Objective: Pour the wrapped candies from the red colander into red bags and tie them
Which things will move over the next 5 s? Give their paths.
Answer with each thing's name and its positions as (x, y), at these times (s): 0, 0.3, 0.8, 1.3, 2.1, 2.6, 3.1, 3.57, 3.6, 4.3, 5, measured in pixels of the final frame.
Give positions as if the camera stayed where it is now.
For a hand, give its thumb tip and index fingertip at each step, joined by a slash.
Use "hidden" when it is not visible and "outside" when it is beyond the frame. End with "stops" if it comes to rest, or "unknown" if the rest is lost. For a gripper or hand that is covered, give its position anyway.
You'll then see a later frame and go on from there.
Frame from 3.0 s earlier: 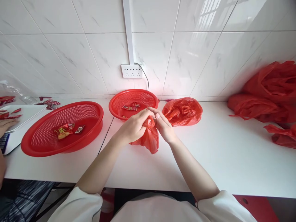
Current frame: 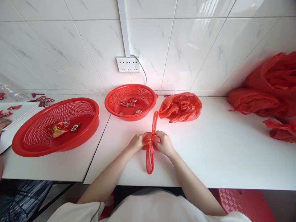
red plastic bag of candies: (150, 142) (150, 143) (151, 143) (231, 127) (258, 116) stops
red bag stuffed with spare bags: (181, 107) (181, 107) (181, 107) (181, 107) (181, 111) (177, 114) (179, 104) (181, 98) stops
thin red plastic bag: hidden hidden hidden hidden hidden (160, 118) (157, 117) (147, 131) (146, 132) (151, 134) (147, 142)
left hand: (151, 140)/(150, 141) (151, 141)/(152, 140) (152, 145)/(152, 143) (140, 129)/(140, 130) (151, 132)/(151, 129) (154, 121)/(157, 115) (146, 117)/(149, 115) (130, 122)/(137, 122) (130, 122)/(138, 122) (135, 140)/(140, 136) (143, 142)/(148, 136)
right hand: (156, 139)/(158, 141) (156, 140)/(158, 143) (154, 143)/(154, 139) (248, 124)/(256, 122) (203, 96)/(196, 96) (174, 125)/(171, 120) (171, 106)/(172, 103) (158, 124)/(152, 119) (156, 128)/(151, 122) (168, 132)/(163, 131) (155, 139)/(149, 128)

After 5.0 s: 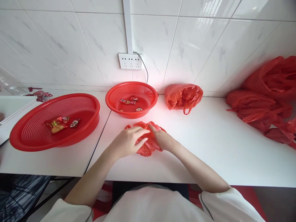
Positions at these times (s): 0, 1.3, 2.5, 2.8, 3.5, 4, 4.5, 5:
red plastic colander: (132, 99) (132, 99) (132, 99) (132, 99) (132, 99) (132, 99) (131, 95) (140, 89)
thin red plastic bag: (148, 139) (143, 132) (146, 134) (144, 137) (144, 137) (146, 136) stops
left hand: (145, 138)/(150, 132) (138, 138)/(144, 141) (140, 140)/(136, 133) (134, 144)/(135, 132) (138, 145)/(136, 141) (138, 126)/(136, 124) (131, 119)/(132, 117) (138, 123)/(142, 119)
right hand: (156, 137)/(149, 126) (159, 135)/(153, 135) (159, 139)/(152, 134) (158, 142)/(152, 129) (154, 147)/(145, 135) (156, 139)/(152, 126) (151, 126)/(146, 121) (152, 120)/(148, 117)

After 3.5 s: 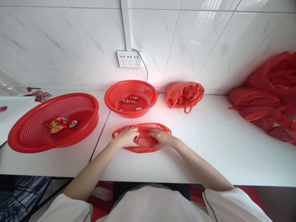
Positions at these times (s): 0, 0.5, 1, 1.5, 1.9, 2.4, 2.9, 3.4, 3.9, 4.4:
red plastic colander: (131, 98) (131, 98) (130, 94) (139, 88) (145, 90) (140, 89) (132, 88) (150, 92) (135, 89) (137, 88)
small red and gold candy: hidden hidden hidden hidden hidden (148, 118) (147, 137) stops
small red wrapped candy: hidden hidden hidden hidden hidden hidden hidden hidden (148, 119) (151, 133)
left hand: (138, 145)/(136, 141) (137, 126)/(136, 124) (130, 118)/(132, 116) (137, 123)/(141, 118) (139, 125)/(143, 120) (137, 123)/(141, 118) (134, 120)/(137, 117) (141, 126)/(141, 127) (135, 121)/(140, 119) (137, 122)/(140, 119)
right hand: (154, 147)/(145, 135) (157, 139)/(152, 126) (151, 126)/(145, 121) (152, 120)/(148, 116) (144, 131)/(141, 118) (147, 120)/(147, 120) (150, 122)/(150, 124) (142, 131)/(138, 120) (148, 123)/(148, 121) (151, 120)/(151, 122)

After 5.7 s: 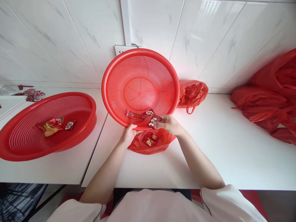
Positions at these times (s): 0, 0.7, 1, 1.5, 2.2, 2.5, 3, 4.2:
red plastic colander: (140, 90) (136, 89) (150, 91) (156, 94) (123, 83) (128, 83) (143, 89) (135, 87)
dark red candy packet: (154, 121) (159, 133) stops
long pink wrapped candy: (131, 114) (131, 114) (131, 114) (147, 119) (146, 136) (140, 133) stops
pink and green wrapped candy: hidden (135, 112) (135, 112) (135, 112) (135, 112) (135, 112) (147, 125) (144, 139)
dark candy packet with white logo: (149, 113) (149, 113) (149, 113) (149, 113) (149, 113) (149, 113) (149, 113) (153, 118)
left hand: (137, 125)/(142, 123) (136, 124)/(138, 122) (144, 129)/(147, 125) (145, 130)/(148, 126) (129, 121)/(130, 115) (132, 123)/(133, 116) (138, 126)/(141, 124) (134, 124)/(137, 120)
right hand: (154, 124)/(153, 124) (164, 118)/(164, 120) (149, 124)/(147, 114) (149, 121)/(146, 119) (149, 139)/(143, 130) (156, 119)/(155, 121) (148, 130)/(143, 123) (155, 121)/(149, 115)

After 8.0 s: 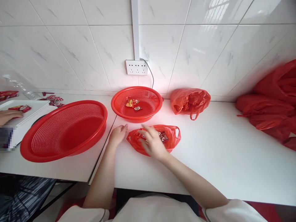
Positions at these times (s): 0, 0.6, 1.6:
thin red plastic bag: (154, 139) (155, 134) (161, 142)
left hand: (130, 126)/(128, 132) (119, 122)/(119, 121) (164, 111)/(171, 119)
right hand: (142, 140)/(138, 131) (195, 113)/(194, 110) (177, 115)/(174, 114)

